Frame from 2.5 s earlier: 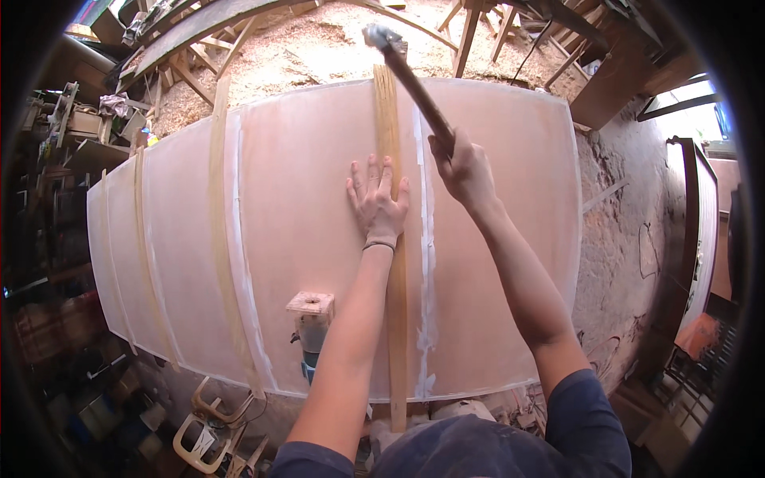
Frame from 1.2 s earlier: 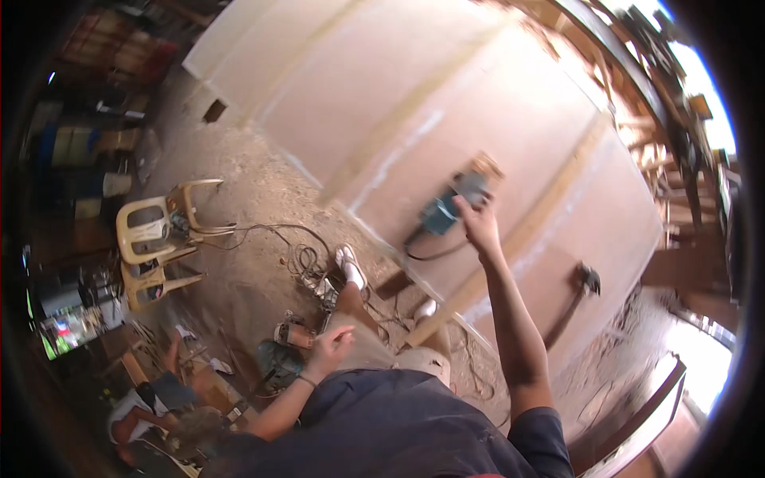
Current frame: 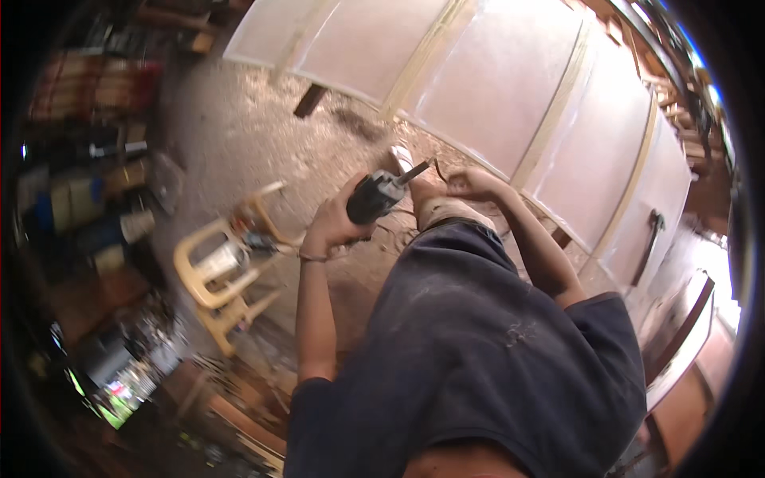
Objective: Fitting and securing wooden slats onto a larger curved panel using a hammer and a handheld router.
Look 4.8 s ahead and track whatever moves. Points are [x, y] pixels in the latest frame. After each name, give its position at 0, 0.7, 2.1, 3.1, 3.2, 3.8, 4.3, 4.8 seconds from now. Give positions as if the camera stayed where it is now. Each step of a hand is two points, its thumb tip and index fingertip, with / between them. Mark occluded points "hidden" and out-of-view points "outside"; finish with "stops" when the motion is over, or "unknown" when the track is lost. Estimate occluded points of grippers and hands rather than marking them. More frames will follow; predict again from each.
teal corded handheld router: [372, 198] [313, 44] [296, 57] [285, 60] [286, 61] [306, 60] stops
left hand: [374, 226]/[361, 171] [315, 64]/[316, 16] [289, 75]/[298, 51] [292, 59]/[301, 52] [293, 57]/[304, 52] [292, 58]/[305, 54] [294, 70]/[307, 61] [285, 68]/[301, 58]
right hand: [445, 191]/[451, 185] [299, 63]/[335, 32] [288, 65]/[314, 53] [290, 57]/[297, 55] [293, 60]/[301, 58] [314, 65]/[328, 53] [306, 74]/[324, 63] [291, 70]/[315, 60]

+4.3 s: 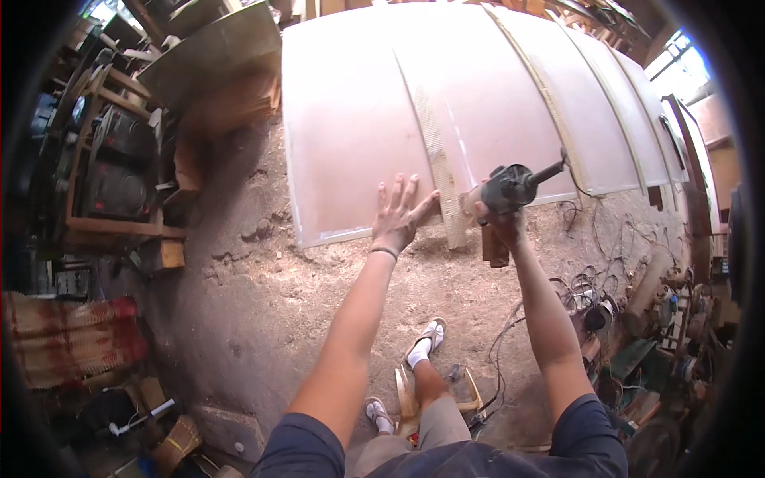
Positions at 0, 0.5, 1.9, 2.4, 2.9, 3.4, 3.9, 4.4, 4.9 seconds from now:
teal corded handheld router: [502, 192] [477, 189] [479, 137] [460, 93] [445, 61] [435, 43] [428, 25] [412, 13] [401, 10]
left hand: [409, 215]/[438, 191] [396, 218]/[423, 191] [397, 220]/[430, 198] [399, 227]/[429, 205] [405, 235]/[431, 211] [408, 238]/[431, 217] [409, 248]/[435, 224] [421, 256]/[440, 231] [426, 264]/[441, 241]
right hand: [475, 203]/[490, 177] [455, 207]/[470, 180] [453, 150]/[464, 136] [437, 109]/[450, 97] [426, 75]/[434, 69] [416, 55]/[425, 49] [410, 35]/[418, 31] [403, 12]/[407, 13] outside

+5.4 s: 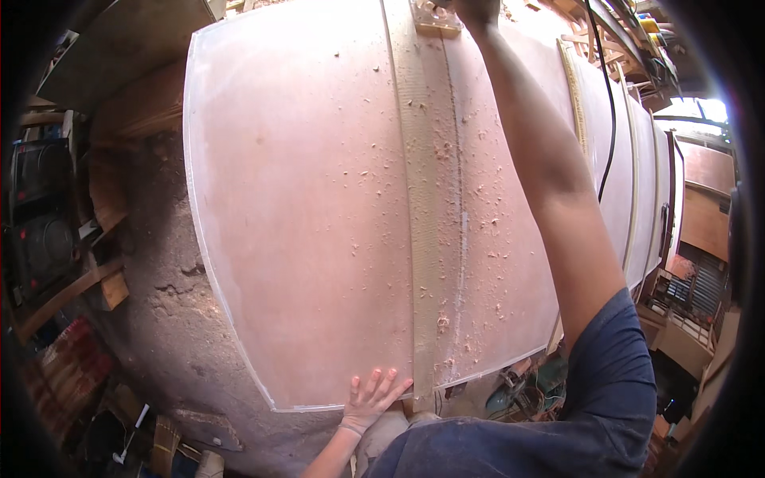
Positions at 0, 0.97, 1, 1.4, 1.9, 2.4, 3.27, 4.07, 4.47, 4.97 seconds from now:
teal corded handheld router: [439, 7] [448, 126] [454, 133] [473, 299] [465, 371] [489, 257] [474, 321] [483, 228] [471, 80] [498, 311]
left hand: [390, 388]/[409, 378] [381, 377]/[401, 367] [380, 376]/[401, 366] [377, 365]/[395, 354] [378, 363]/[397, 349] [377, 366]/[399, 355] [403, 311]/[403, 281] [406, 238]/[404, 204] unknown
right hand: outside [451, 93]/[458, 85] [452, 114]/[458, 105] [434, 309]/[455, 283] [441, 365]/[463, 347] [449, 269]/[470, 243] [459, 313]/[468, 289] [452, 233]/[466, 197] [431, 88]/[447, 72] [467, 318]/[488, 267]

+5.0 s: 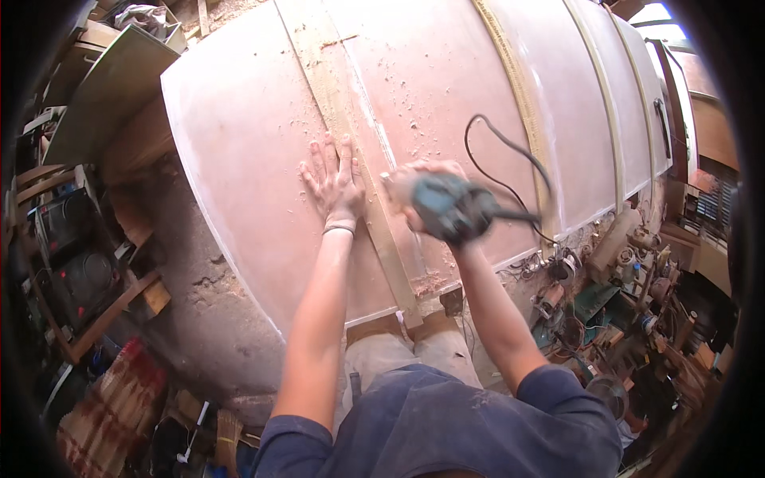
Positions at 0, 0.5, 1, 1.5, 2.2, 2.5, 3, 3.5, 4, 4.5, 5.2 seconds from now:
teal corded handheld router: [440, 203] [608, 342] [628, 283] [576, 210] [581, 220] [586, 219] [583, 210] [575, 155] [566, 106] [551, 71] [525, 3]
left hand: [352, 160]/[344, 136] [392, 167]/[370, 142] [516, 196]/[506, 171] [518, 196]/[510, 171] [529, 189]/[513, 165] [528, 191]/[511, 168] [526, 191]/[513, 166] [526, 197]/[512, 173] unknown
right hand: [408, 213]/[419, 166] [606, 345]/[614, 319] [625, 284]/[623, 262] [561, 228]/[566, 209] [570, 222]/[574, 215] [569, 224]/[575, 214] [562, 217]/[572, 200] [555, 168]/[559, 154] [546, 119]/[549, 109] [533, 83]/[536, 73] [507, 14]/[512, 6]

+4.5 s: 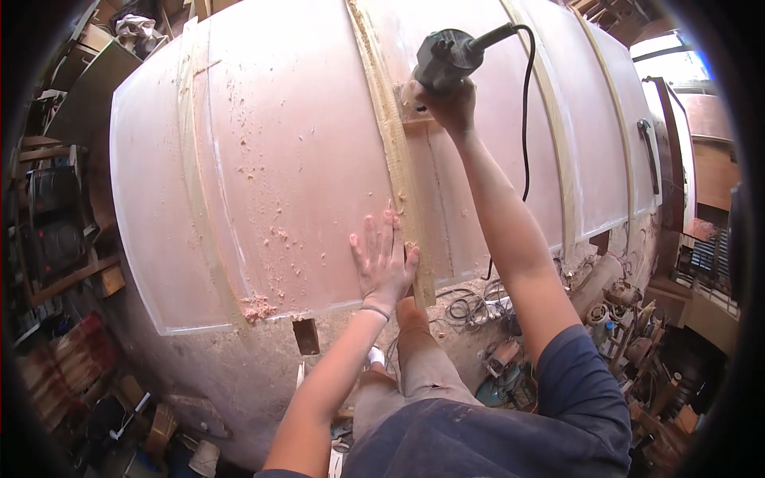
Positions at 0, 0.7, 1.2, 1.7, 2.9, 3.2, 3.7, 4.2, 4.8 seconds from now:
teal corded handheld router: [442, 66] outside outside outside outside [439, 56] [459, 136] outside [452, 133]
right hand: [413, 83]/[424, 72] [390, 9]/outside outside outside outside [411, 70]/[420, 50] [423, 140]/[441, 111] outside [418, 134]/[437, 99]

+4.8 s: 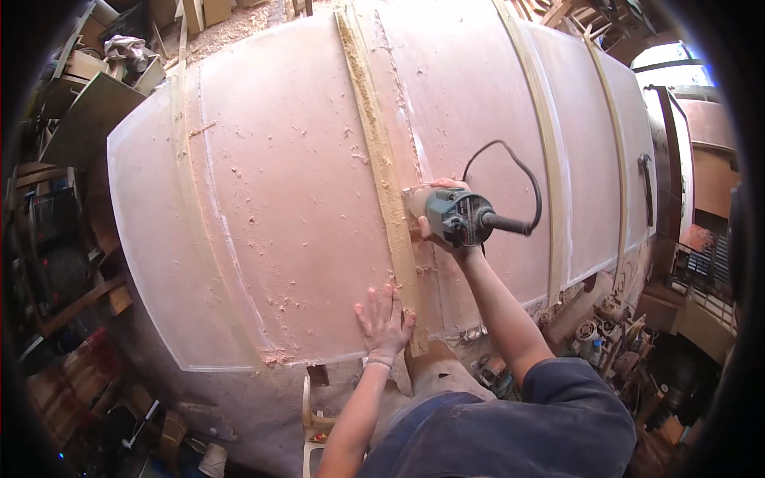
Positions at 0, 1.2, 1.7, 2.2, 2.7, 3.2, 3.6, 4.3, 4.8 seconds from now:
teal corded handheld router: [449, 216] [450, 246] [557, 380] [611, 332] [588, 262] [591, 269] [579, 277] [594, 278] [596, 260]
right hand: [418, 214]/[438, 179] [424, 254]/[439, 229] [549, 383]/[557, 354] [607, 331]/[609, 313] [569, 278]/[583, 254] [570, 282]/[577, 263] [579, 276]/[587, 261] [579, 280]/[588, 266] [579, 262]/[592, 250]

